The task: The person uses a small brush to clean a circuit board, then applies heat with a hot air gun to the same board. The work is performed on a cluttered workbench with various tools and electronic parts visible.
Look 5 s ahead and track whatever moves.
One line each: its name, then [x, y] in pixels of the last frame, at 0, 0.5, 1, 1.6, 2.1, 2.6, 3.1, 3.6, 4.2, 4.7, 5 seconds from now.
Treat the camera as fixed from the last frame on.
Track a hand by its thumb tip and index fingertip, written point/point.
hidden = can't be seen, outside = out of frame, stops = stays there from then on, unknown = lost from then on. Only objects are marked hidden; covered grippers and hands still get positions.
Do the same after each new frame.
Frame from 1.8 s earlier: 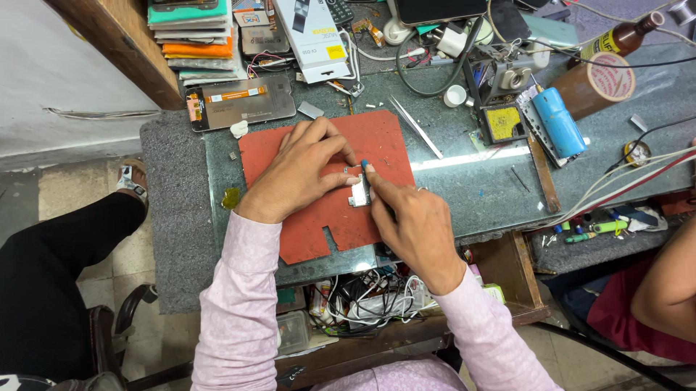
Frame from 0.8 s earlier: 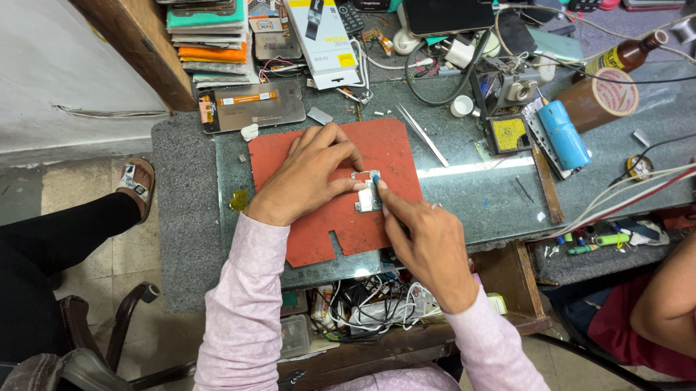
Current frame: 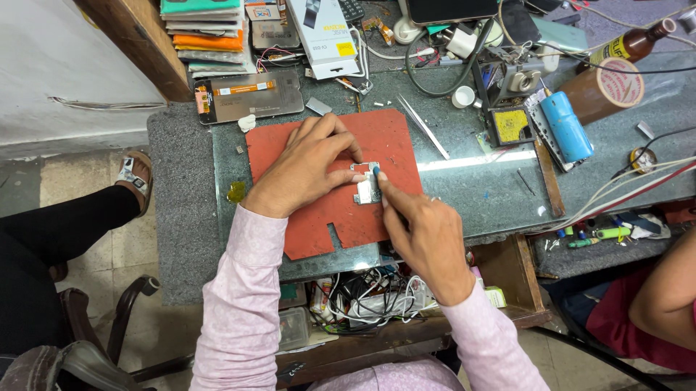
blue and green toothbrush: [377, 172] [378, 173] [376, 173] [373, 171] [376, 176] [377, 187] [379, 201] [377, 208] [377, 200] [378, 201] [378, 193]
right hand: [387, 206]/[380, 177] [387, 207]/[382, 180] [383, 208]/[378, 179] [380, 205]/[373, 176] [384, 213]/[380, 184] [383, 223]/[382, 192] [379, 241]/[380, 205] [379, 248]/[378, 213] [382, 236]/[380, 206] [382, 234]/[380, 205] [383, 228]/[381, 199]

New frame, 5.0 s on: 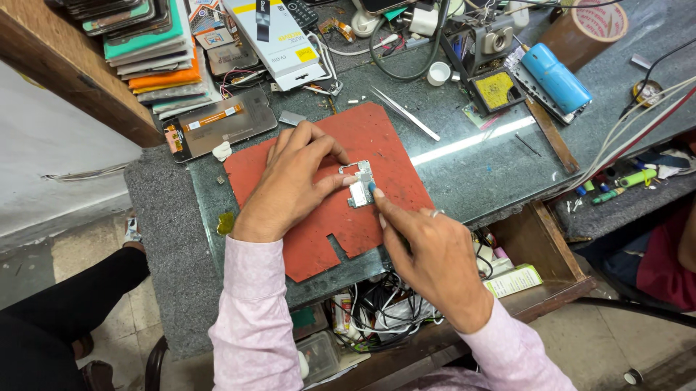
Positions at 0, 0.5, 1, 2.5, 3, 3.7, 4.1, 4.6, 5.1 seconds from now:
blue and green toothbrush: [373, 188] [378, 190] [377, 184] [382, 151] [373, 173] [374, 173] [373, 179] [373, 186] [372, 193]
right hand: [387, 223]/[378, 193] [387, 228]/[380, 196] [385, 220]/[377, 189] [412, 151]/[394, 139] [399, 164]/[385, 156] [394, 171]/[388, 156] [397, 170]/[388, 163] [396, 175]/[389, 171] [396, 181]/[390, 176]

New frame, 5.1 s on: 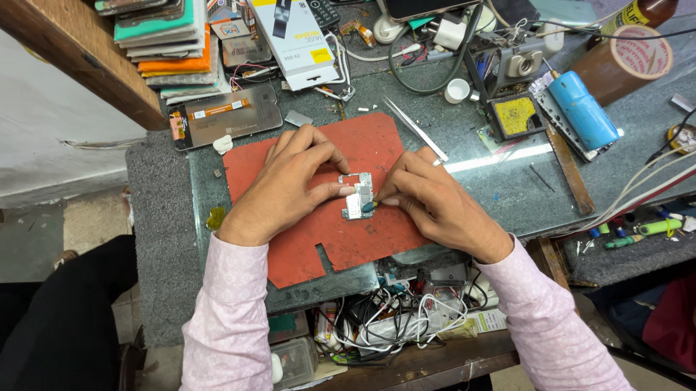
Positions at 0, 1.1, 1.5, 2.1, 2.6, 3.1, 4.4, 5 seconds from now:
blue and green toothbrush: [374, 204] [373, 206] [373, 206] [394, 164] [430, 159] stops
right hand: [393, 201]/[387, 196] [393, 199]/[387, 196] [392, 199]/[390, 196] [410, 168]/[404, 161] [486, 154]/[487, 126] outside outside outside

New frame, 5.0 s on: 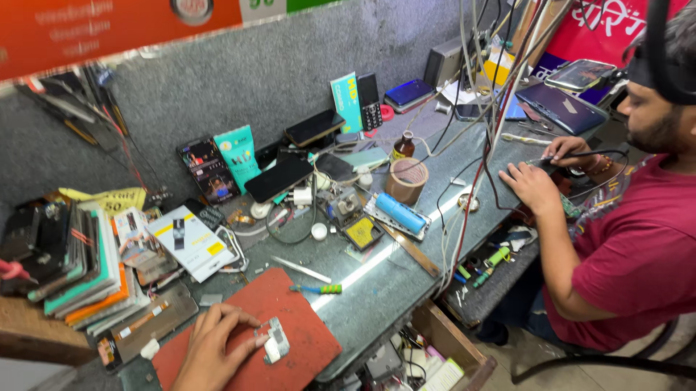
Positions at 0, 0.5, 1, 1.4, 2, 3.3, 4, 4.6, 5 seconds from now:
small circuit board: [274, 340] [274, 340] [274, 340] [274, 340] [274, 340] [236, 328] [235, 326] [241, 328] [242, 328]
black hot air gun with hose: hidden [492, 238] [288, 366] [215, 372] [321, 293] [304, 324] [307, 321] stops
left hand: [261, 341]/[254, 322] [262, 340]/[253, 326] outside/[266, 355] [254, 374]/[248, 333] [238, 348]/[213, 305] [216, 331]/[209, 315] [223, 342]/[212, 318] [220, 341]/[218, 322] [217, 339]/[218, 323]
right hand: [562, 99]/[572, 63] [530, 289]/[505, 242] [359, 363]/[333, 339] outside/[303, 351] [336, 280]/[346, 269] [316, 322]/[316, 306] [318, 322]/[320, 305] [321, 318]/[322, 304] [321, 317]/[322, 306]

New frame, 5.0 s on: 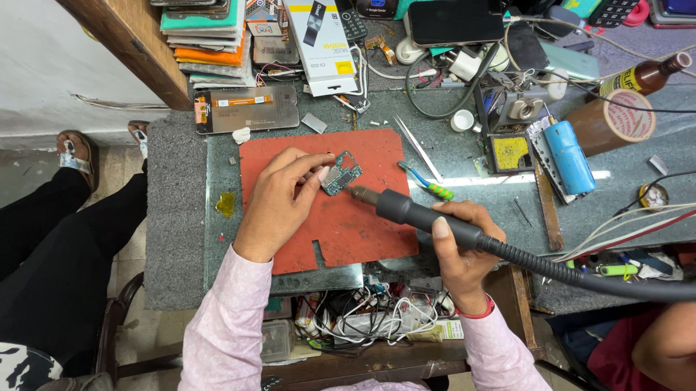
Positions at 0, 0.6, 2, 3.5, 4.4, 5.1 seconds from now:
left hand: [323, 171]/[330, 157] [328, 174]/[330, 156] [332, 177]/[335, 160] stops
right hand: [438, 221]/[442, 210] [439, 227]/[444, 216] [452, 224]/[454, 213] [447, 224]/[450, 215] stops

